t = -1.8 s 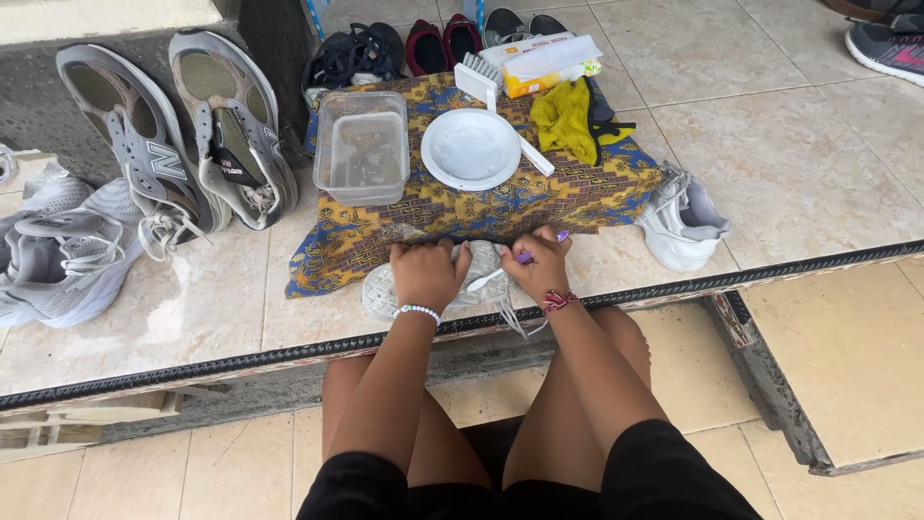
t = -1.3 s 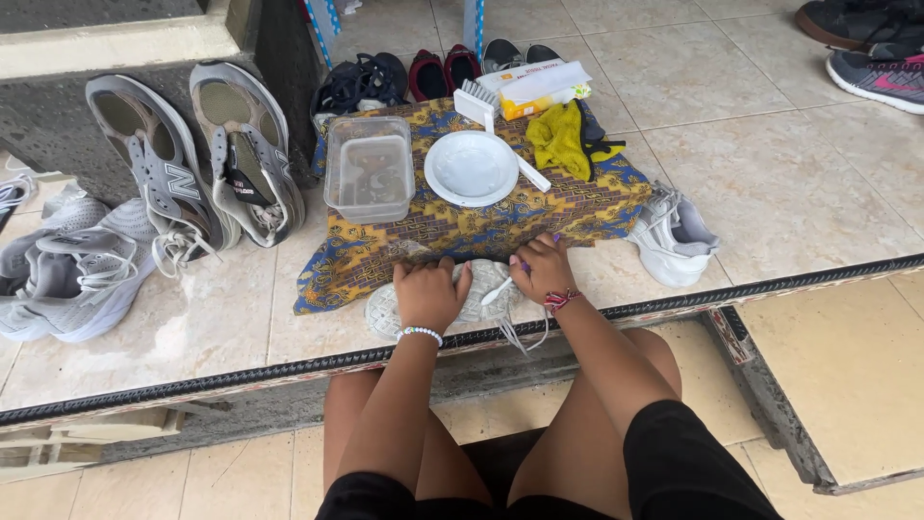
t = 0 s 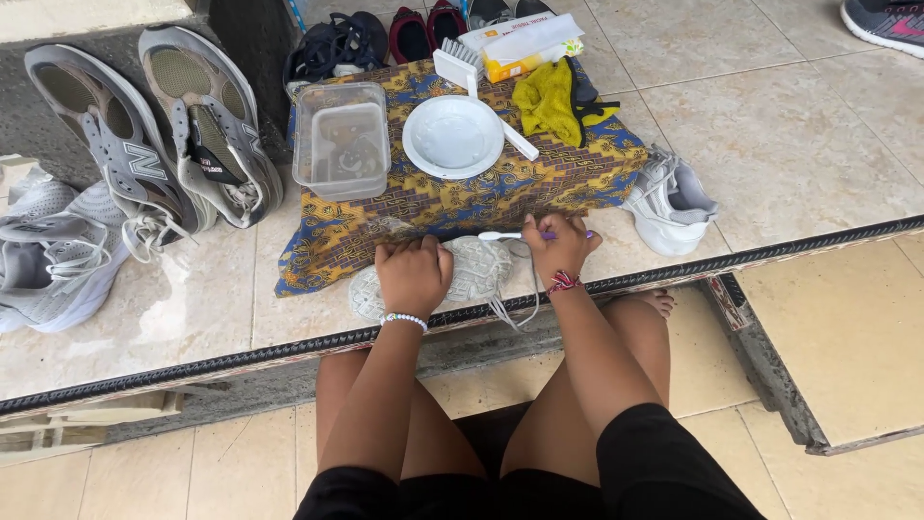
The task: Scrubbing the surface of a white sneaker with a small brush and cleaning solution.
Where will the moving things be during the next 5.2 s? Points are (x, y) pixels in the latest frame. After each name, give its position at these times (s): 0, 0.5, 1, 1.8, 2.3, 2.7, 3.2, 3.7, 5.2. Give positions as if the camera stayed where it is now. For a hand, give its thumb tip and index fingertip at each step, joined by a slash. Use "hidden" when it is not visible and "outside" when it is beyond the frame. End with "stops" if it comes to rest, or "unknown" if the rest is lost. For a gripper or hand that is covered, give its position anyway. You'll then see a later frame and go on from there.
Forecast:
purple and white toothbrush: (537, 235) (526, 235) (527, 248) (526, 247) (503, 266) (525, 246) (507, 262) (525, 240) (522, 240)
white sneaker with patterned sole: (433, 280) (437, 284) (433, 281) (419, 279) (414, 280) stops
left hand: (439, 246)/(433, 253) (449, 250)/(437, 256) (456, 245)/(451, 239) (467, 231)/(445, 255) (461, 235)/(443, 250) stops
right hand: (524, 216)/(541, 235) (515, 219)/(534, 234) (518, 236)/(531, 249) (524, 224)/(532, 246) (486, 252)/(506, 264) (507, 235)/(530, 250) (482, 258)/(508, 263) (507, 231)/(526, 243) (505, 229)/(524, 244)

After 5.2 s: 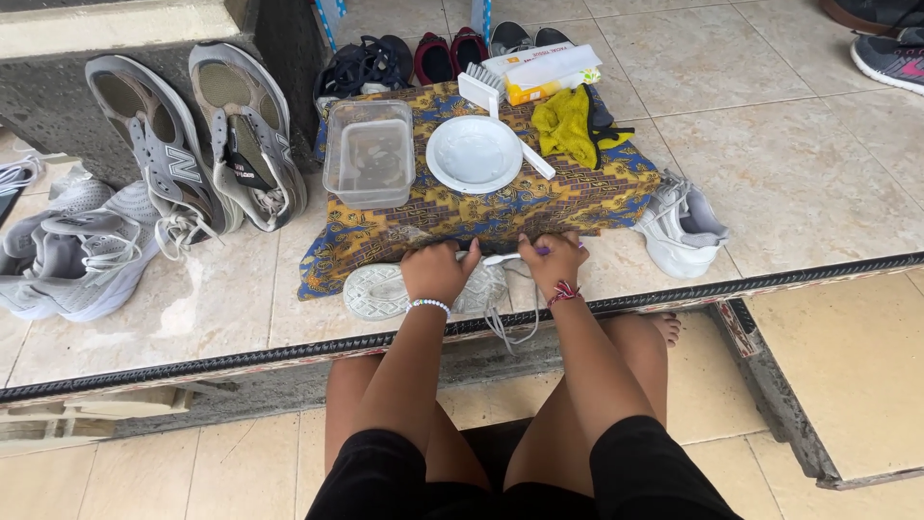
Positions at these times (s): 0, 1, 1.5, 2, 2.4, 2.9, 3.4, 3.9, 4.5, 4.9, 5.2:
purple and white toothbrush: (534, 253) (532, 261) (536, 257) (519, 273) (532, 255) (528, 265) (544, 251) (527, 268) (527, 266) (544, 254) (541, 256)
right hand: (519, 241)/(536, 257) (513, 249)/(533, 262) (523, 247)/(541, 260) (498, 265)/(520, 274) (509, 252)/(529, 262) (508, 260)/(529, 267) (525, 244)/(546, 256) (504, 261)/(527, 269) (505, 257)/(527, 267) (528, 243)/(547, 255) (526, 249)/(543, 257)

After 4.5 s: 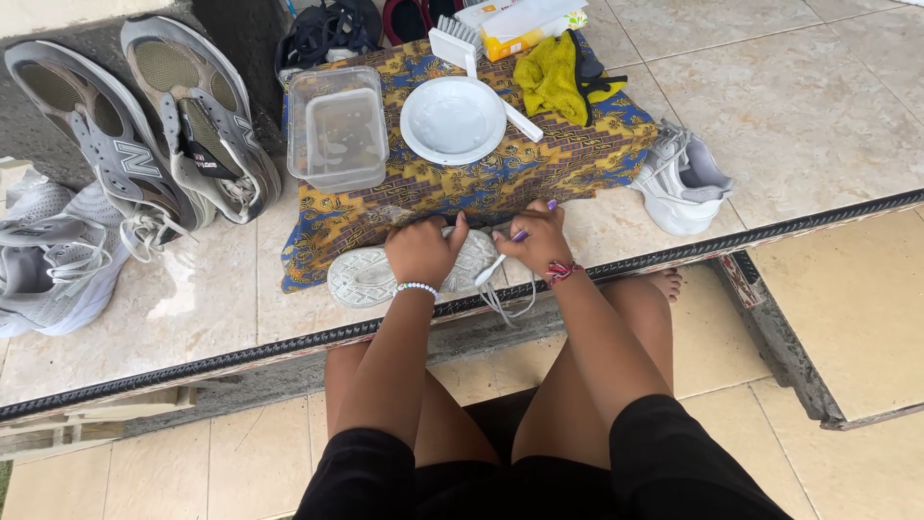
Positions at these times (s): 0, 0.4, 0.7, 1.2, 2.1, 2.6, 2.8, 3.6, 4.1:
purple and white toothbrush: (515, 243) (533, 228) (530, 230) (531, 228) (529, 229) (514, 234) (500, 248) (515, 243) (519, 242)
left hand: (459, 221)/(441, 233) (458, 220)/(441, 233) (460, 220)/(440, 234) (456, 218)/(439, 231) (457, 220)/(440, 235) (456, 222)/(439, 236) (455, 220)/(440, 234) (450, 218)/(439, 241) (449, 215)/(433, 251)
right hand: (491, 235)/(515, 244) (515, 217)/(536, 229) (513, 224)/(533, 231) (514, 218)/(533, 231) (510, 220)/(530, 234) (499, 215)/(513, 236) (485, 225)/(499, 244) (511, 213)/(523, 243) (502, 225)/(522, 241)

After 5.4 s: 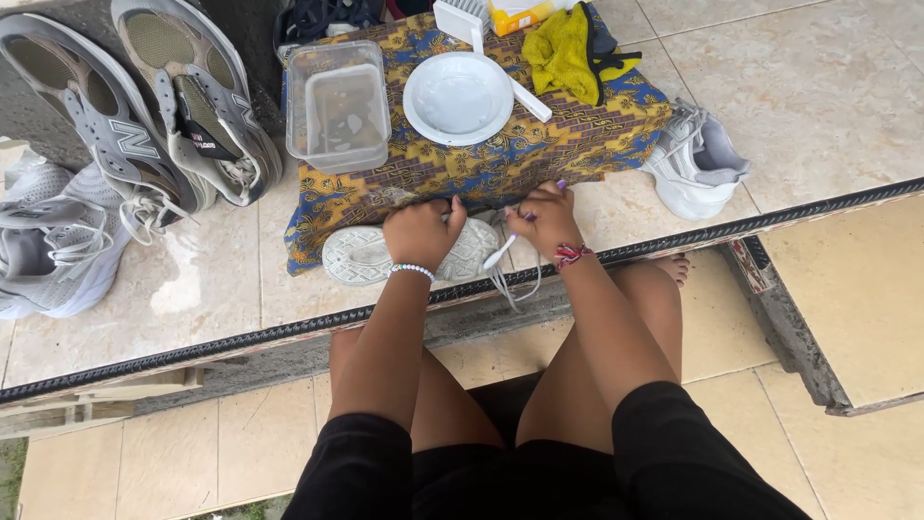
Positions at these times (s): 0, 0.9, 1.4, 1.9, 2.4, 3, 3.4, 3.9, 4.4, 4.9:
purple and white toothbrush: (523, 225) (527, 214) (514, 234) (533, 212) (547, 210) (535, 215) (527, 224) (527, 220) (540, 210) (526, 215)
right hand: (505, 212)/(525, 225) (509, 206)/(529, 215) (493, 229)/(513, 236) (514, 199)/(536, 213) (527, 196)/(548, 212) (510, 211)/(530, 221) (509, 217)/(532, 224) (511, 211)/(531, 222) (523, 197)/(543, 214) (513, 203)/(529, 217)

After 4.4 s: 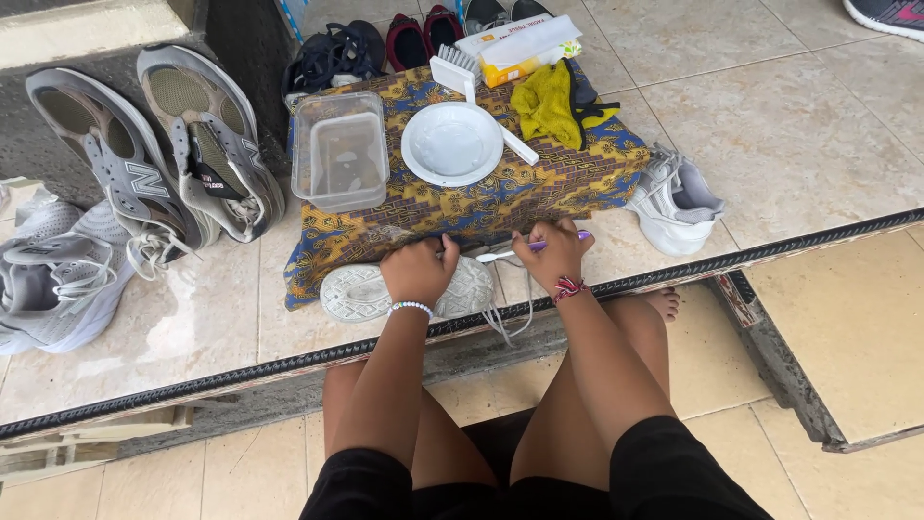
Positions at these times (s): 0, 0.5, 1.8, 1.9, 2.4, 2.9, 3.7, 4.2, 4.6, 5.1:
purple and white toothbrush: (531, 247) (518, 252) (497, 267) (509, 254) (506, 268) (511, 266) (518, 259) (523, 251) (519, 255) (528, 253)
right hand: (515, 235)/(533, 250) (505, 240)/(520, 254) (477, 257)/(500, 266) (493, 242)/(512, 250) (486, 260)/(507, 267) (492, 255)/(513, 264) (501, 251)/(521, 257) (508, 245)/(522, 256) (508, 250)/(518, 263) (515, 247)/(527, 261)

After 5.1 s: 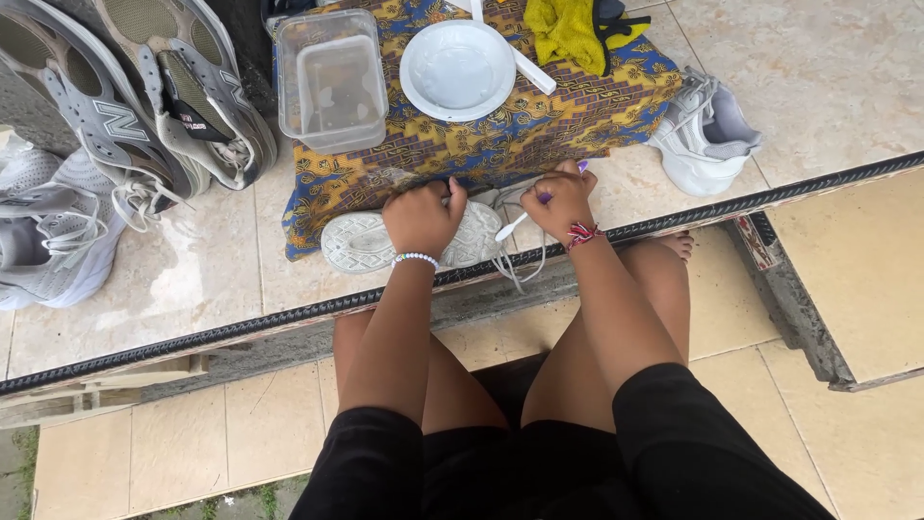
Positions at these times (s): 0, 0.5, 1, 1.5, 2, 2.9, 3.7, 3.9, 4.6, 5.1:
purple and white toothbrush: (541, 201) (519, 221) (533, 213) (525, 210) (542, 208) (530, 209) (541, 203) (555, 194) (520, 222) (529, 211)
right hand: (528, 193)/(540, 209) (502, 198)/(521, 227) (519, 173)/(535, 211) (517, 171)/(522, 205) (517, 177)/(540, 207) (503, 206)/(532, 209) (516, 202)/(540, 206) (528, 193)/(552, 200) (494, 224)/(518, 226) (504, 210)/(526, 215)

